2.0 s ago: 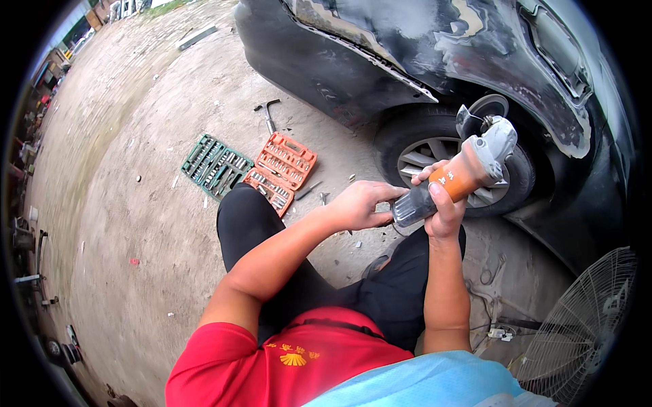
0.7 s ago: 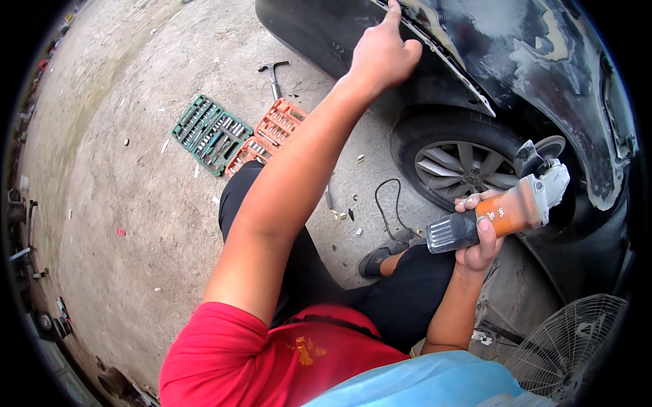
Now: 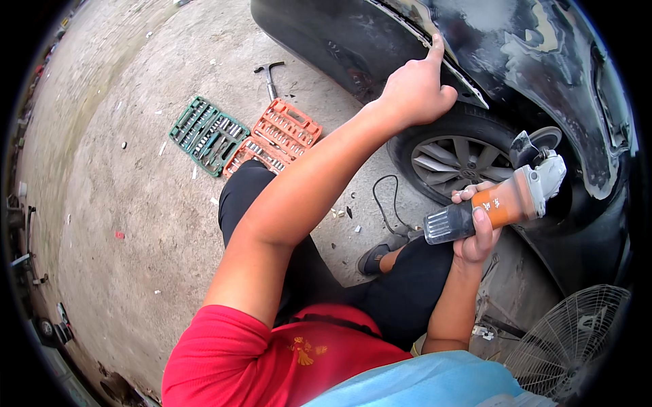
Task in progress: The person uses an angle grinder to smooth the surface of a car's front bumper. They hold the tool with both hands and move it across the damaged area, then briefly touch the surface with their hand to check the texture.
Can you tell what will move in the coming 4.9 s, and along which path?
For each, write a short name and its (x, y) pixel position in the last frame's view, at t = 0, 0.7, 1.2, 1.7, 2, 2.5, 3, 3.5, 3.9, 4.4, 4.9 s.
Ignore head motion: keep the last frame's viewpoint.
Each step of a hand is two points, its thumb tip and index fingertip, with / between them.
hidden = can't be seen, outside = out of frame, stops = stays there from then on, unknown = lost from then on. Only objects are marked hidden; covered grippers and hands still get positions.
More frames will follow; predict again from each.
orange and silver angle grinder: (503, 202) (504, 205) (507, 207) (508, 206) (516, 210) (533, 214) (536, 226) (548, 188) (542, 146) (531, 124) (529, 117)
left hand: (442, 90)/(425, 40) (478, 117)/(443, 63) (476, 100)/(436, 56) (496, 125)/(459, 70) (498, 135)/(489, 107) (451, 204)/(449, 199) (456, 230)/(454, 225) (497, 254)/(499, 208) (541, 250)/(540, 199) (572, 222)/(571, 174) (584, 209)/(578, 162)
right hand: (477, 214)/(483, 183) (476, 216)/(484, 184) (480, 220)/(487, 187) (482, 217)/(489, 186) (500, 214)/(503, 186) (529, 212)/(525, 192) (525, 220)/(526, 201) (517, 191)/(528, 180) (500, 170)/(518, 152) (496, 150)/(518, 121) (497, 143)/(517, 112)

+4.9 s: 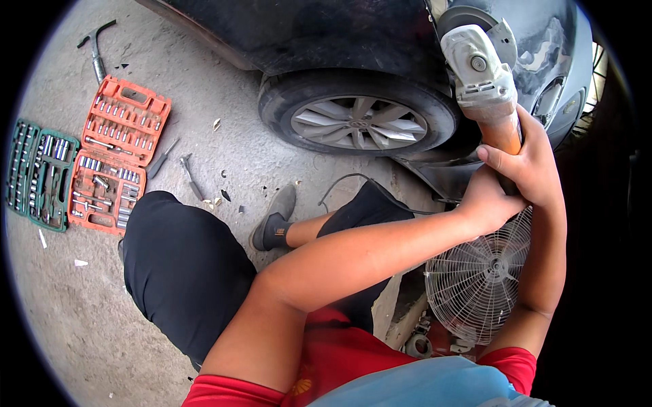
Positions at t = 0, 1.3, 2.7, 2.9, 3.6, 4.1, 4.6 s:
orange and silver angle grinder: (494, 117) (510, 114) (509, 111) (505, 108) (507, 111) (502, 100) (509, 99)
left hand: (530, 200)/(520, 155) (557, 205)/(547, 159) (556, 205)/(548, 169) (553, 205)/(549, 172) (553, 202)/(549, 171) (555, 199)/(550, 169) (557, 195)/(553, 169)
right hand: (483, 155)/(486, 110) (503, 157)/(505, 113) (502, 152)/(506, 112) (500, 149)/(505, 112) (500, 149)/(505, 111) (498, 143)/(504, 104) (503, 141)/(509, 106)

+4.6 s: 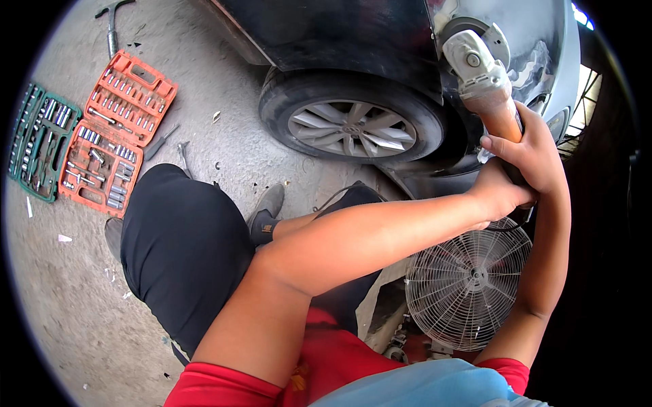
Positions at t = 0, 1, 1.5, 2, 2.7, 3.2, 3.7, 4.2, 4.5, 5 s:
orange and silver angle grinder: (494, 109) (492, 106) (493, 109) (489, 96) (503, 90) (495, 87) (488, 111) (495, 105) (493, 125) (499, 179)
left hand: (536, 193)/(532, 172) (536, 192)/(532, 168) (537, 195)/(533, 169) (541, 186)/(536, 165) (542, 185)/(538, 162) (541, 185)/(538, 164) (532, 198)/(530, 179) (536, 192)/(531, 172) (524, 206)/(519, 187) (465, 228)/(458, 205)
right hand: (487, 142)/(494, 114) (487, 137)/(492, 112) (487, 140)/(493, 114) (488, 131)/(491, 103) (493, 124)/(495, 100) (492, 124)/(496, 103) (483, 144)/(489, 118) (488, 139)/(492, 115) (486, 157)/(489, 139) (480, 190)/(480, 174)

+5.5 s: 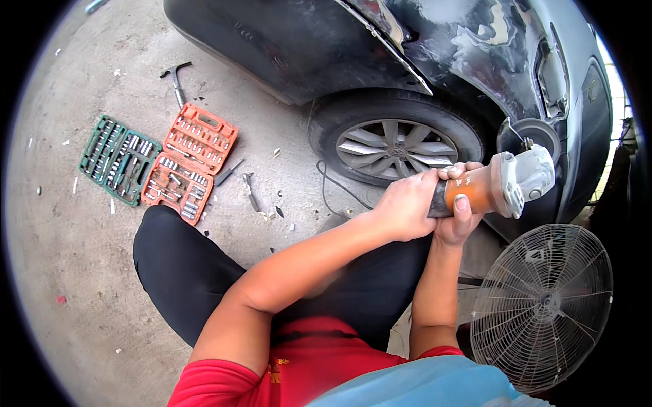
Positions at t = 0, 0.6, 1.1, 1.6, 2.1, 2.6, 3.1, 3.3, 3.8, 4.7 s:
orange and silver angle grinder: (479, 189) (441, 174) (419, 170) (398, 167) (395, 168) (397, 170) (425, 175) (420, 176) (417, 166) (415, 176)
left hand: (434, 214)/(436, 177) (392, 214)/(393, 168) (357, 210)/(376, 154) (357, 209)/(360, 154) (356, 214)/(358, 153) (360, 216)/(360, 157) (387, 216)/(395, 161) (385, 217)/(387, 167) (385, 222)/(375, 179) (379, 223)/(376, 166)
right hand: (457, 201)/(470, 161) (433, 187)/(432, 152) (384, 185)/(392, 150) (369, 189)/(388, 153) (369, 190)/(377, 167) (376, 193)/(383, 169) (407, 191)/(415, 168) (405, 193)/(413, 170) (400, 183)/(403, 161) (397, 192)/(402, 171)

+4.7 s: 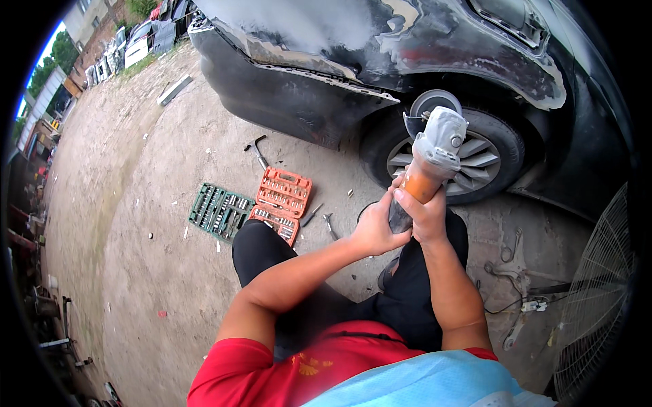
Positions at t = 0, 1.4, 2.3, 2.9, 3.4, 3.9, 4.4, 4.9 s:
orange and silver angle grinder: (425, 177) (454, 113) (374, 68) (363, 57) (329, 43) (335, 48) (315, 43) (344, 49)
left hand: (409, 229)/(396, 180) (450, 184)/(435, 145) (364, 67)/(407, 78) (358, 50)/(406, 75) (317, 37)/(366, 49) (322, 40)/(373, 53) (301, 37)/(352, 45) (331, 40)/(382, 54)
right hand: (398, 194)/(404, 176) (419, 142)/(427, 107) (370, 94)/(385, 61) (356, 78)/(373, 48) (328, 64)/(338, 39) (329, 71)/(346, 42) (314, 63)/(327, 38) (341, 70)/(358, 44)

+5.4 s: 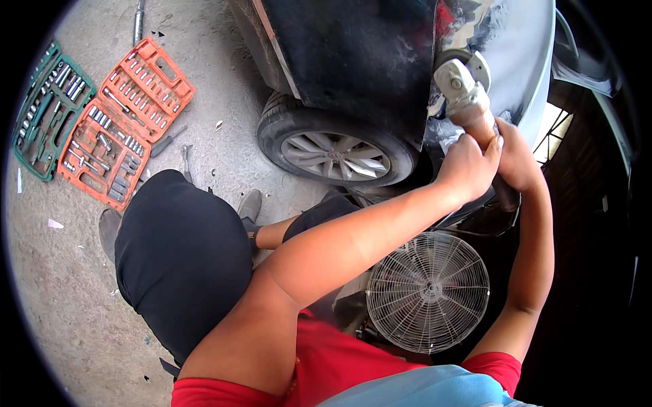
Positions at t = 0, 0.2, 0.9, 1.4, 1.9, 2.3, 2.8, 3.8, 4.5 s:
orange and silver angle grinder: (477, 122) (474, 129) (474, 122) (470, 132) (480, 139) (476, 123) (468, 135) (476, 99) (463, 142)
left hand: (497, 139)/(477, 154) (494, 146)/(474, 162) (494, 139)/(475, 155) (492, 144)/(474, 162) (499, 154)/(478, 171) (494, 142)/(473, 154) (487, 150)/(471, 163) (495, 115)/(481, 132) (481, 155)/(465, 170)
right hand: (474, 148)/(479, 131) (471, 155)/(476, 139) (474, 148)/(478, 131) (470, 155)/(478, 141) (475, 160)/(484, 145) (474, 149)/(480, 133) (467, 161)/(473, 146) (476, 124)/(478, 111) (463, 163)/(471, 147)

